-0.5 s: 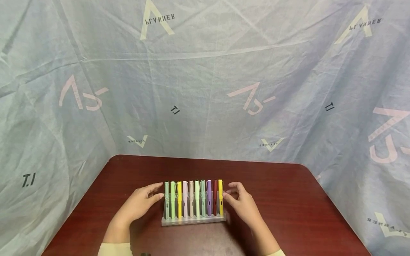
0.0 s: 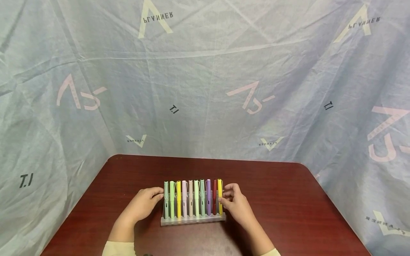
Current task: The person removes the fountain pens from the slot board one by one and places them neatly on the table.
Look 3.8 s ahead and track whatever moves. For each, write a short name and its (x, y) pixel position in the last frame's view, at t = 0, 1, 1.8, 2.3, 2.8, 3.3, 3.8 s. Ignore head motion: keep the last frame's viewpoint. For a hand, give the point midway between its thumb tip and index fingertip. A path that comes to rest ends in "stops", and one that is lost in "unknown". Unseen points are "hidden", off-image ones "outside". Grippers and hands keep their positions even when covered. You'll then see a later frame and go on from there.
yellow fountain pen: (220, 196) (233, 192) (228, 209) (227, 209) (227, 212) stops
left hand: (166, 194) (165, 194) (165, 194) (162, 192) (165, 217) (167, 216) (167, 213)
right hand: (224, 194) (234, 189) (228, 206) (230, 199) (225, 194) (225, 192) (226, 191)

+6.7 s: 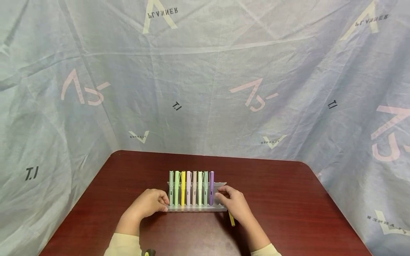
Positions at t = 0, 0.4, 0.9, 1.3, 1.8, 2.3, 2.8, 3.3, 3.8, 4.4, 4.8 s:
purple fountain pen: (211, 188) (211, 188) (212, 188) (229, 185) (241, 199) (240, 205) (241, 206) (243, 206) (253, 214) stops
right hand: (218, 192) (214, 189) (214, 190) (229, 186) (242, 199) (240, 206) (240, 206) (239, 205) (242, 198) (213, 190) (209, 190)

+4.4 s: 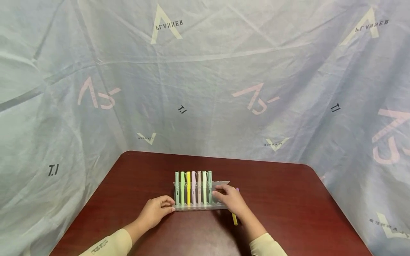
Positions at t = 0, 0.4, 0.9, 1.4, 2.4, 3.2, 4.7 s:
teal green fountain pen: (210, 188) (209, 188) (215, 184) (235, 188) (245, 206) stops
pale mint fountain pen: (204, 188) (204, 188) (204, 188) (204, 188) (204, 188) (204, 188) (216, 189)
right hand: (216, 190) (212, 190) (218, 183) (237, 187) (248, 205) (215, 192) (218, 191)

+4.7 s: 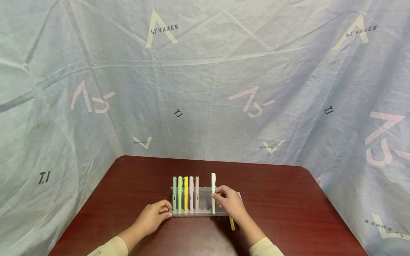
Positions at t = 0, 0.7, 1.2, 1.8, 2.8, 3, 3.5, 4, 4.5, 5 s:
pale mint fountain pen: (213, 193) (229, 195) (245, 198) (247, 208) (247, 208) (253, 210) stops
beige pink fountain pen: (197, 193) (197, 193) (197, 193) (197, 193) (197, 193) (197, 193) (197, 193) (196, 193) (201, 195) (209, 196)
right hand: (215, 195) (229, 196) (245, 199) (249, 209) (249, 207) (244, 196) (207, 196) (199, 197) (202, 196) (210, 198)

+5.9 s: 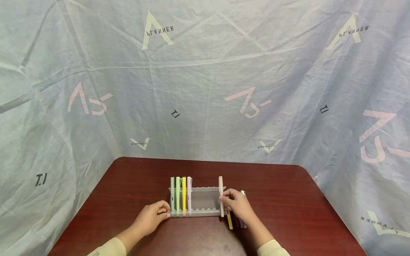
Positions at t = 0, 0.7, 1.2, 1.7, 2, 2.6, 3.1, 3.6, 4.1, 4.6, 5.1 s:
beige pink fountain pen: (221, 196) (243, 193) (252, 205) (251, 206) (249, 208) (246, 205) stops
pale lilac fountain pen: (189, 193) (189, 193) (189, 193) (189, 193) (189, 193) (189, 193) (189, 193) (189, 193) (190, 193) (194, 193) (203, 194)
right hand: (223, 197) (244, 194) (255, 206) (254, 207) (253, 206) (250, 197) (209, 195) (192, 195) (192, 198) (196, 197) (204, 198)

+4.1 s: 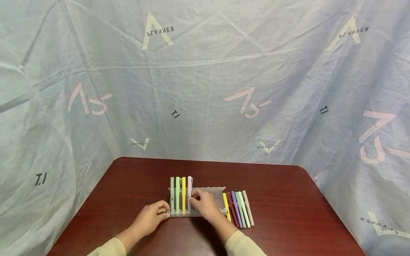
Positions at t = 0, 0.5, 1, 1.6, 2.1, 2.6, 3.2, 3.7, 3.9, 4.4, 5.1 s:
pale lilac fountain pen: (190, 193) (194, 193) (203, 194) (210, 195) (219, 194) (225, 194) (246, 196) (253, 204) (252, 206) (253, 207) (256, 222)
right hand: (192, 198) (196, 198) (204, 198) (212, 198) (220, 197) (226, 197) (247, 199) (254, 206) (254, 208) (254, 202) (231, 195)

